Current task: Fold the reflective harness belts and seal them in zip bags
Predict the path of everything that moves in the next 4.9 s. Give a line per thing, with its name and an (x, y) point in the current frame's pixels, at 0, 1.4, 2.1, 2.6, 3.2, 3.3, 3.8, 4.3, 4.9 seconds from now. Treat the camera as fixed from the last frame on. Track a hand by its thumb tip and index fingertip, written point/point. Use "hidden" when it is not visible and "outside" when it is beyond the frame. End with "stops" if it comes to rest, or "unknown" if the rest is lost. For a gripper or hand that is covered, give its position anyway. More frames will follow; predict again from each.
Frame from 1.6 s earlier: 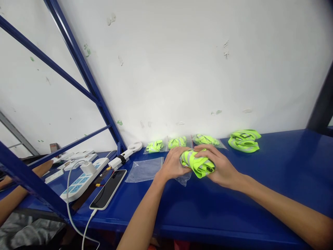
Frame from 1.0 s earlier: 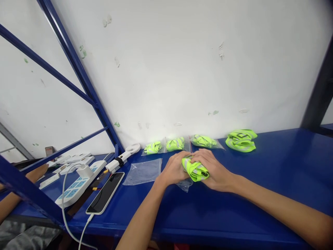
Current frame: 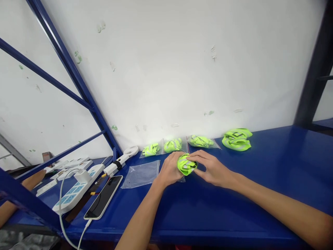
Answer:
neon yellow reflective harness belt: (186, 165) (181, 170) (179, 177) (177, 181) stops
clear zip bag: (182, 174) (185, 165) (182, 174) (181, 178) (183, 177) stops
left hand: (189, 170)/(187, 156) (204, 164)/(202, 140) (187, 147)/(186, 151) (187, 154)/(186, 163) (183, 153)/(186, 161) (185, 153)/(186, 161) (188, 153)/(188, 159) (186, 153)/(186, 157) (186, 153)/(185, 158)
right hand: (195, 168)/(185, 160) (193, 167)/(200, 171) (189, 168)/(191, 173) (190, 173)/(191, 176) (192, 166)/(186, 160) (192, 161)/(186, 155) (192, 163)/(193, 168) stops

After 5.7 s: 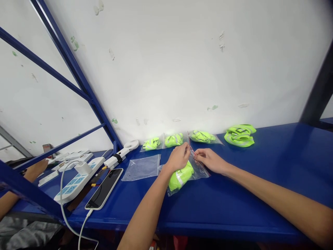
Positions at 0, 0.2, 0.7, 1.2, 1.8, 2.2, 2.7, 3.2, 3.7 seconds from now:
neon yellow reflective harness belt: (181, 176) (180, 176) (180, 175) (179, 173) (180, 171) (181, 171) (181, 173) (176, 131) (176, 131)
clear zip bag: (186, 172) (185, 172) (185, 170) (183, 169) (183, 168) (184, 168) (183, 169) (179, 130) (179, 130)
left hand: (190, 149)/(189, 153) (190, 149)/(190, 153) (189, 151)/(191, 154) (185, 147)/(186, 151) (184, 146)/(186, 150) (184, 145)/(186, 149) (186, 145)/(187, 150) (183, 147)/(183, 139) (186, 151)/(188, 145)
right hand: (192, 156)/(195, 160) (192, 155)/(193, 158) (191, 154)/(194, 160) (193, 155)/(198, 162) (195, 154)/(193, 157) (194, 155)/(192, 153) (193, 158)/(198, 164) (192, 126)/(191, 128) unknown

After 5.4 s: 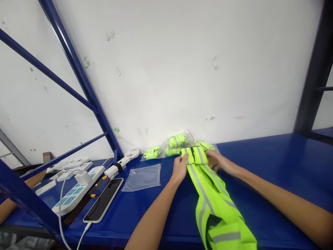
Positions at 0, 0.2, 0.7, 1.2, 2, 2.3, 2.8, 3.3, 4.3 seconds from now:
neon yellow reflective harness belt: (214, 201) (210, 204) (211, 202) (208, 199) (210, 203) (210, 203) (210, 205) (208, 204) (214, 208)
left hand: (187, 154)/(191, 160) (184, 153)/(190, 167) (194, 165)/(189, 152) (189, 154)/(191, 160) (197, 165)/(199, 158) (200, 165)/(197, 159) (201, 163)/(198, 158) unknown
right hand: (205, 156)/(199, 153) (201, 165)/(196, 153) (205, 153)/(204, 153) (203, 158)/(197, 156) (202, 160)/(200, 160) (203, 164)/(201, 147) (204, 162)/(199, 151) (199, 161)/(198, 151) (203, 158)/(200, 154)

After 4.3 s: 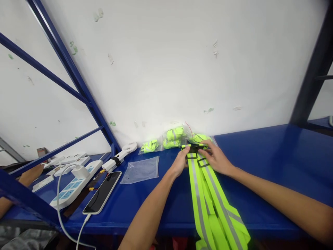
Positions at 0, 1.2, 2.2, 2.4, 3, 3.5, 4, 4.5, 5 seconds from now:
neon yellow reflective harness belt: (211, 197) (212, 195) (199, 189) (198, 185) (196, 168) (197, 168) (199, 161) (195, 162) (195, 161)
left hand: (189, 146)/(197, 149) (193, 152)/(189, 144) (192, 155)/(185, 140) (190, 155)/(188, 147) (190, 150)/(193, 145) (193, 155)/(192, 146) (194, 163)/(192, 148) (185, 158)/(191, 156) (192, 161)/(193, 156)
right hand: (201, 150)/(198, 145) (202, 152)/(198, 140) (198, 152)/(197, 140) (198, 151)/(194, 143) (199, 153)/(198, 140) (203, 152)/(198, 150) (204, 145)/(191, 147) (200, 166)/(189, 151) (199, 170)/(189, 157)

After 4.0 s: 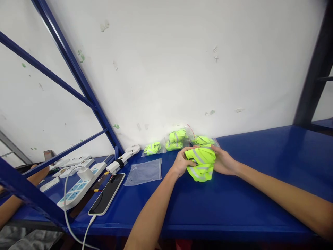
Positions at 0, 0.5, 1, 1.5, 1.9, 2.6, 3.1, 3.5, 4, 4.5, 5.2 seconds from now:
neon yellow reflective harness belt: (201, 163) (197, 164) (198, 163) (203, 156) (203, 157) (201, 158) (205, 155) (200, 158) (190, 159) (194, 160) (193, 163)
clear zip bag: (144, 172) (144, 172) (144, 172) (144, 172) (144, 172) (144, 172) (144, 172) (145, 171) (161, 166) (172, 166) (173, 164)
left hand: (196, 165)/(194, 150) (187, 160)/(193, 158) (194, 163)/(195, 158) (204, 170)/(199, 146) (201, 161)/(197, 149) (196, 153)/(194, 154) (177, 154)/(177, 150) (165, 159)/(164, 155) (171, 151)/(176, 154) (185, 151)/(188, 151) (190, 151)/(189, 155)
right hand: (205, 147)/(193, 149) (202, 168)/(191, 153) (201, 172)/(191, 159) (201, 156)/(199, 150) (202, 154)/(197, 145) (194, 152)/(194, 152) (204, 145)/(203, 147) (200, 148)/(199, 151) (190, 148)/(189, 153) (191, 150)/(189, 153) (191, 156)/(194, 156)

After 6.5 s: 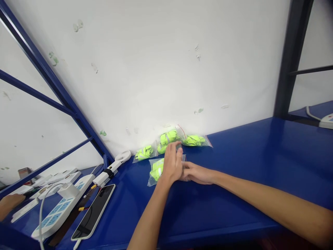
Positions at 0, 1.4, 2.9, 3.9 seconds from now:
left hand: (179, 149)/(181, 145) (164, 149)/(166, 152) (177, 150)/(179, 150) (181, 153)/(182, 155)
right hand: (181, 176)/(176, 172) (183, 169)/(182, 170) (182, 162)/(185, 165) (183, 154)/(183, 158)

